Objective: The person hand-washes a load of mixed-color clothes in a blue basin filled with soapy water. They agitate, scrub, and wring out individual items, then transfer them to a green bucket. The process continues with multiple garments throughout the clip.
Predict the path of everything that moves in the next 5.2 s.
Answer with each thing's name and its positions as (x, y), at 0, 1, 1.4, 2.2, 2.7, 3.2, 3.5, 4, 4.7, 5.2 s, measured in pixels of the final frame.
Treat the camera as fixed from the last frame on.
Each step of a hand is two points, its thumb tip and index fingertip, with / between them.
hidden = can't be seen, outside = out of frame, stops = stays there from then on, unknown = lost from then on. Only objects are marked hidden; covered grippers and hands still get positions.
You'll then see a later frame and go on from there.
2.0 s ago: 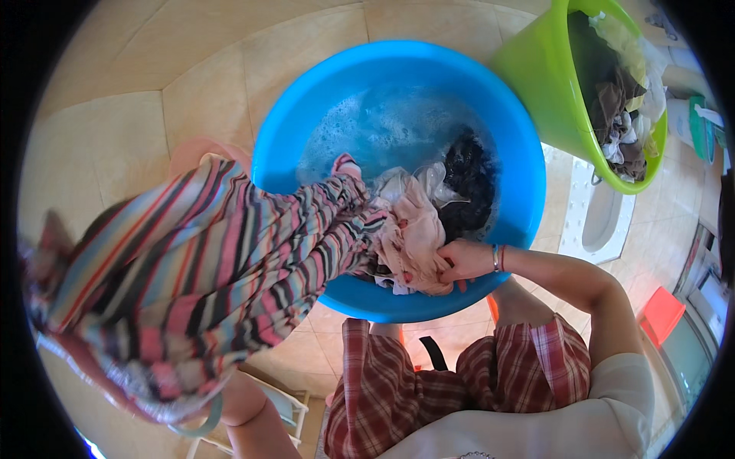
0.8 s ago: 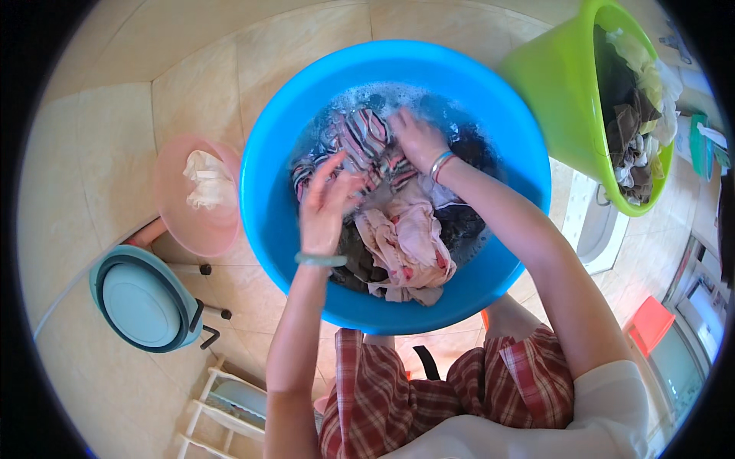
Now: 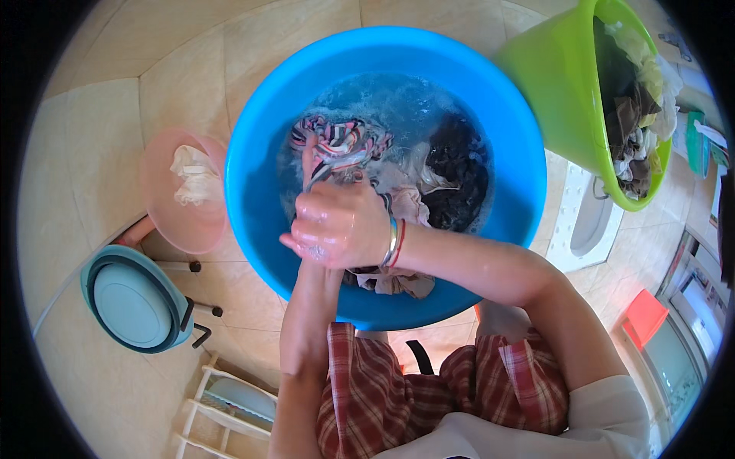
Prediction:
multicolored striped shirt: (340, 147) (343, 162) (343, 141) (340, 158) (348, 136) (397, 145) (368, 140) (370, 191) (363, 152) (378, 160)
left hand: (310, 153)/(335, 134) (321, 139)/(332, 119) (321, 148)/(338, 132) (321, 141)/(326, 125) (309, 149)/(336, 137) (357, 159)/(328, 131) (334, 150)/(311, 135) (303, 135)/(335, 117) (303, 146)/(303, 136) (311, 139)/(331, 126)
right hand: (295, 237)/(313, 233) (316, 256)/(319, 245) (310, 195)/(323, 194) (332, 222)/(334, 212) (327, 181)/(334, 178) (438, 136)/(442, 111) (372, 129)/(382, 111) (315, 261)/(307, 252) (378, 111)/(388, 93) (335, 208)/(329, 197)

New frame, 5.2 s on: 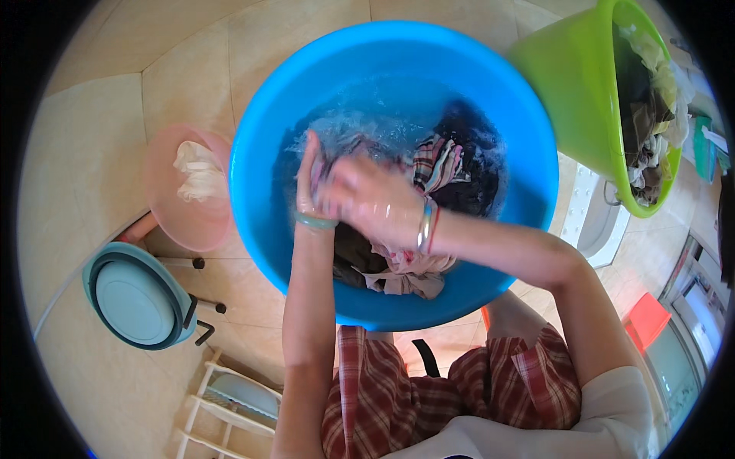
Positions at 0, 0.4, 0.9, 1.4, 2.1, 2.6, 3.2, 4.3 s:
multicolored striped shirt: (385, 158) (385, 174) (370, 159) (352, 158) (391, 171) (363, 168) (370, 176) (354, 166)
left hand: (315, 137)/(336, 123) (309, 141)/(334, 135) (316, 140)/(324, 142) (310, 139)/(328, 122) (311, 171)/(326, 157) (299, 148)/(305, 135) (306, 151)/(332, 129) (314, 145)/(332, 128)
right hand: (340, 209)/(334, 197) (302, 256)/(310, 244) (378, 110)/(384, 103) (345, 178)/(343, 154) (306, 198)/(315, 199) (368, 130)/(369, 106) (305, 267)/(305, 260) (348, 150)/(349, 138)

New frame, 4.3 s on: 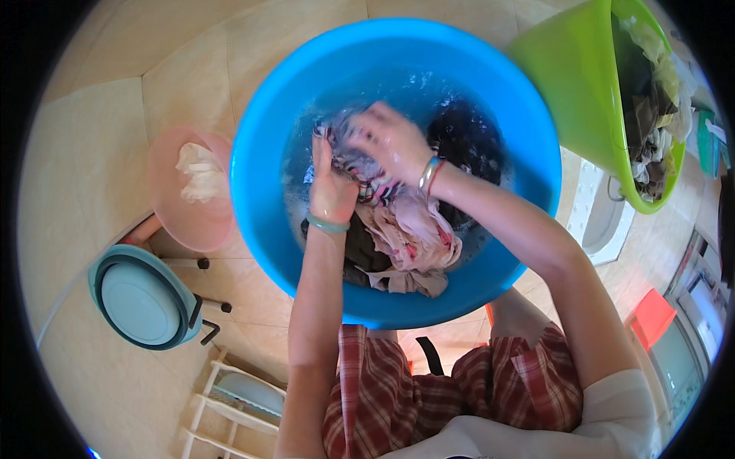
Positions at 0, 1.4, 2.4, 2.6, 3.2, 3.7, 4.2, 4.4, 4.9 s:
multicolored striped shirt: (362, 163) (367, 157) (371, 187) (366, 167) (373, 162) (401, 186) (377, 174) (374, 187) (394, 204)
left hand: (322, 142)/(340, 125) (311, 145)/(332, 127) (323, 155)/(339, 146) (311, 173)/(316, 152) (366, 255)/(367, 233) (347, 160)/(324, 128) (326, 147)/(349, 128) (326, 149)/(347, 124) (330, 150)/(354, 139)
right hand: (356, 147)/(356, 134) (367, 117)/(371, 108) (356, 137)/(370, 138) (400, 117)/(407, 123) (477, 170)/(486, 167) (404, 130)/(391, 96) (335, 247)/(333, 233) (311, 268)/(314, 253) (348, 121)/(358, 122)

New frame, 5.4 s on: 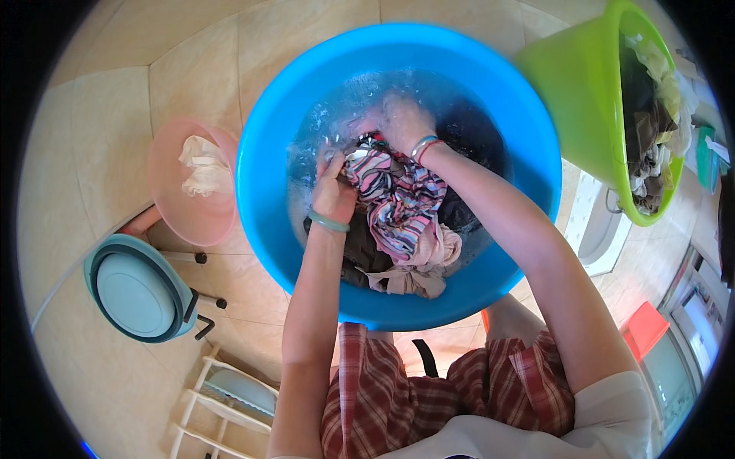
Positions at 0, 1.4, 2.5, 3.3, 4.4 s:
multicolored striped shirt: (390, 193) (386, 194) (388, 167) (383, 148) (395, 156)
left hand: (335, 148)/(334, 133) (330, 146)/(343, 134) (308, 151)/(314, 144) (366, 206)/(368, 206) (383, 179)/(358, 156)
right hand: (378, 125)/(384, 108) (362, 148)/(366, 131) (418, 110)/(430, 109) (417, 203)/(423, 181) (451, 246)/(441, 228)

